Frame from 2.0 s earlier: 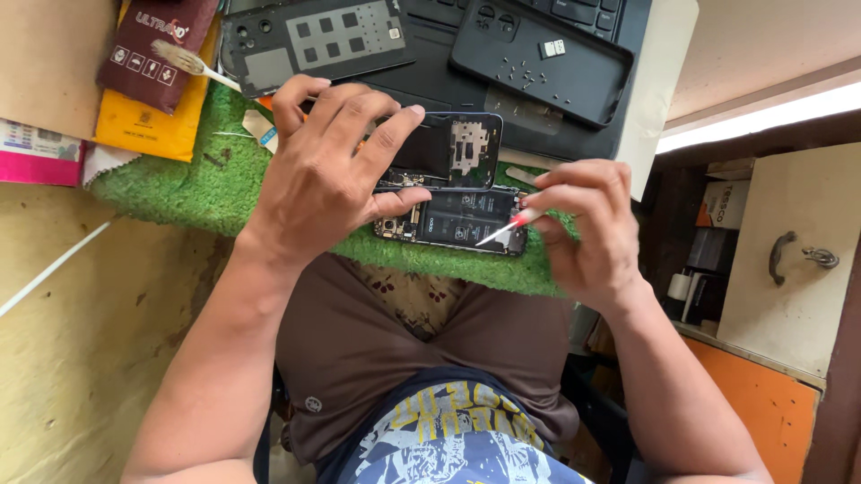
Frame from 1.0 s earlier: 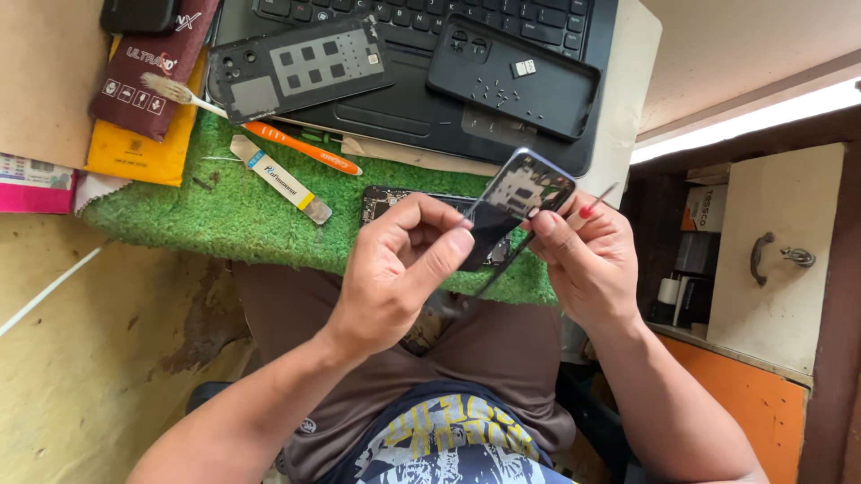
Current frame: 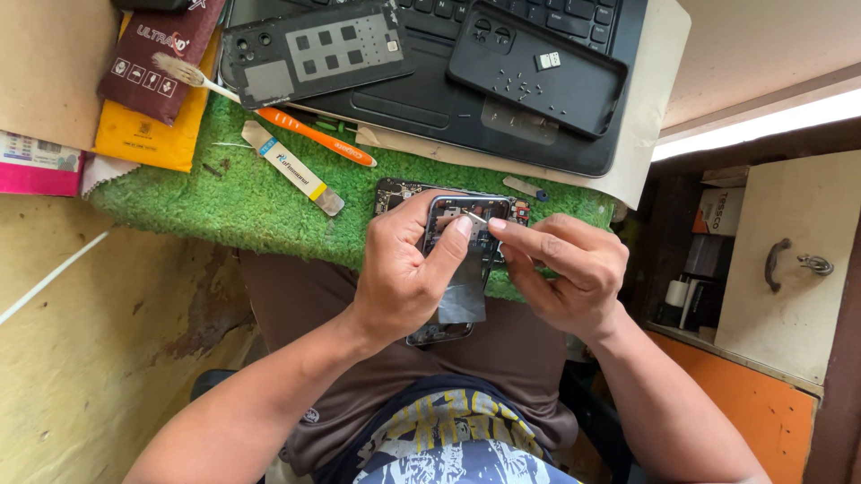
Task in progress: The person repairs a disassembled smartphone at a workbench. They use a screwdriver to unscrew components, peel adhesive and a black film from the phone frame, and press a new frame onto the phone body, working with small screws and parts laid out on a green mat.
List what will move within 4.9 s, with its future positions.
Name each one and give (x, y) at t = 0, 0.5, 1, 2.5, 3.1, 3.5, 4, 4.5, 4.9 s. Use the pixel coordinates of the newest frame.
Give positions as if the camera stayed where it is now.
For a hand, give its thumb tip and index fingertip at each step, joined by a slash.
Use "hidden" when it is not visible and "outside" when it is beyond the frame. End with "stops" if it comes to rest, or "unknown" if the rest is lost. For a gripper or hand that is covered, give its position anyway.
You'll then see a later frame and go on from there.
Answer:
small red and white screwdriver: (500, 230) (499, 224) (487, 225) (487, 235) (486, 235) (481, 236) stops
right hand: (509, 243)/(499, 218) (510, 240)/(495, 214) (501, 247)/(487, 215) (500, 256)/(489, 221) (502, 259)/(486, 220) (500, 259)/(482, 223) (497, 253)/(482, 219) stops

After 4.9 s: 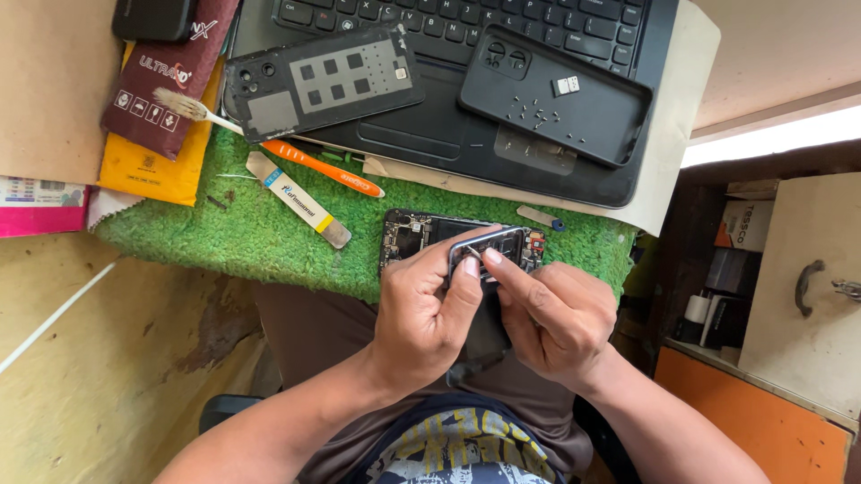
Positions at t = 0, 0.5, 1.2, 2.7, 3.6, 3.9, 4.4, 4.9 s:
smartphone mid-frame with black film: (482, 305) (474, 316) (435, 331) (438, 332) (438, 330) (441, 332) stops
small red and white screwdriver: (491, 263) (497, 263) (526, 222) (532, 218) (542, 221) stops
small flat metal pry blade with blue end: (538, 216) (538, 216) hidden hidden hidden hidden (482, 267) (483, 267)
left hand: (475, 258)/(493, 232) (475, 259)/(497, 245) (464, 279)/(442, 296) (471, 278)/(440, 291) (469, 272)/(452, 281) (473, 269)/(472, 262) (472, 272)/(459, 274) (472, 273)/(462, 271)
right hand: (506, 281)/(492, 253) (510, 279)/(498, 249) (513, 229)/(514, 208) (550, 234)/(571, 212) (600, 205)/(589, 195) (572, 251)/(571, 229) (490, 276)/(496, 271) (487, 283)/(492, 272)

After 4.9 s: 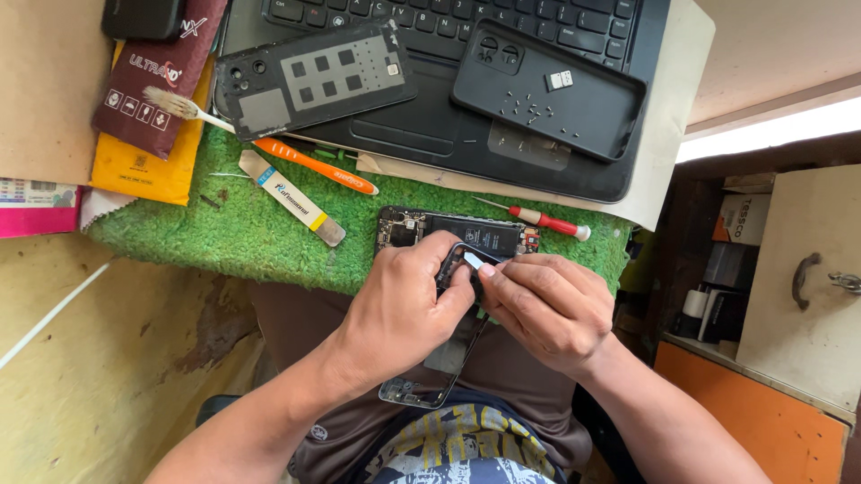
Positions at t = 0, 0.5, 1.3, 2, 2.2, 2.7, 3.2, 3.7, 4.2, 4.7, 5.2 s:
small flat metal pry blade with blue end: (478, 263) (479, 264) (478, 264) (480, 263) (479, 264) (479, 264) (479, 261) (483, 254) (478, 256) (484, 254) (510, 254)
right hand: (483, 280)/(488, 268) (486, 276)/(491, 267) (485, 277)/(491, 269) (487, 271)/(497, 268) (488, 274)/(493, 269) (488, 273)/(494, 268) (492, 277)/(492, 265) (501, 269)/(498, 256) (496, 273)/(493, 257) (503, 265)/(501, 252) (525, 258)/(522, 250)

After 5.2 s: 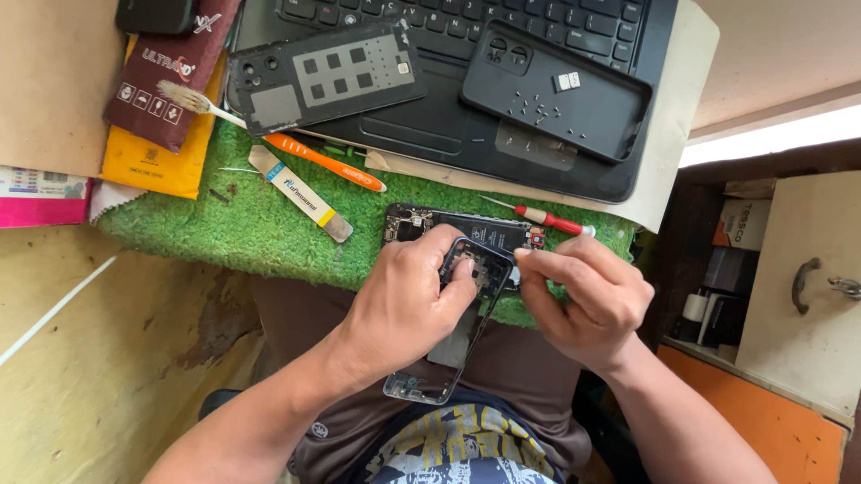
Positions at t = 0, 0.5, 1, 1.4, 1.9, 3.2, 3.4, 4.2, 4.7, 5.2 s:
smartphone mid-frame with black film: (448, 323) (447, 320) (447, 319) (447, 319) (465, 325) (487, 317) stops
small flat metal pry blade with blue end: (514, 254) (509, 259) (510, 258) (510, 258) (496, 266) (488, 258) (488, 258) (487, 258) (497, 253) (496, 254)
left hand: (468, 265)/(461, 259) (467, 262)/(458, 259) (468, 260)/(457, 258) (470, 259)/(460, 256) (482, 271)/(453, 257) (476, 270)/(480, 256) (475, 268)/(480, 254) (475, 268)/(477, 248) (475, 266)/(482, 252) (477, 268)/(485, 248)
right hand: (529, 258)/(526, 250) (525, 268)/(522, 260) (527, 265)/(523, 256) (525, 265)/(523, 257) (511, 274)/(512, 263) (504, 277)/(499, 259) (503, 278)/(497, 260) (494, 278)/(491, 263) (508, 267)/(508, 256) (503, 265)/(506, 259)

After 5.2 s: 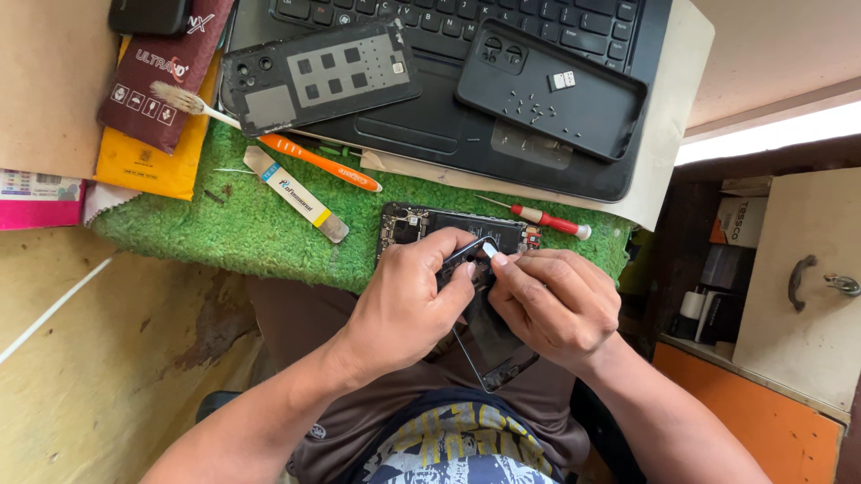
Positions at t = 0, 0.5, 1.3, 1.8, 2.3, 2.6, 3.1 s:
smartphone mid-frame with black film: (483, 315) (482, 313) (482, 313) (494, 297) (519, 444) (438, 244) (445, 183)
small flat metal pry blade with blue end: (492, 253) (492, 251) (492, 249) (605, 208) (605, 189) (540, 187) (563, 163)
left hand: (474, 267)/(482, 247) (473, 266)/(481, 247) (470, 267)/(479, 245) (458, 257)/(483, 219) (493, 414)/(515, 393) (363, 206)/(375, 195) (381, 206)/(369, 179)
right hand: (500, 264)/(502, 258) (503, 265)/(503, 253) (501, 267)/(502, 253) (607, 221)/(637, 217) (602, 208)/(624, 190) (556, 207)/(564, 192) (562, 187)/(574, 159)

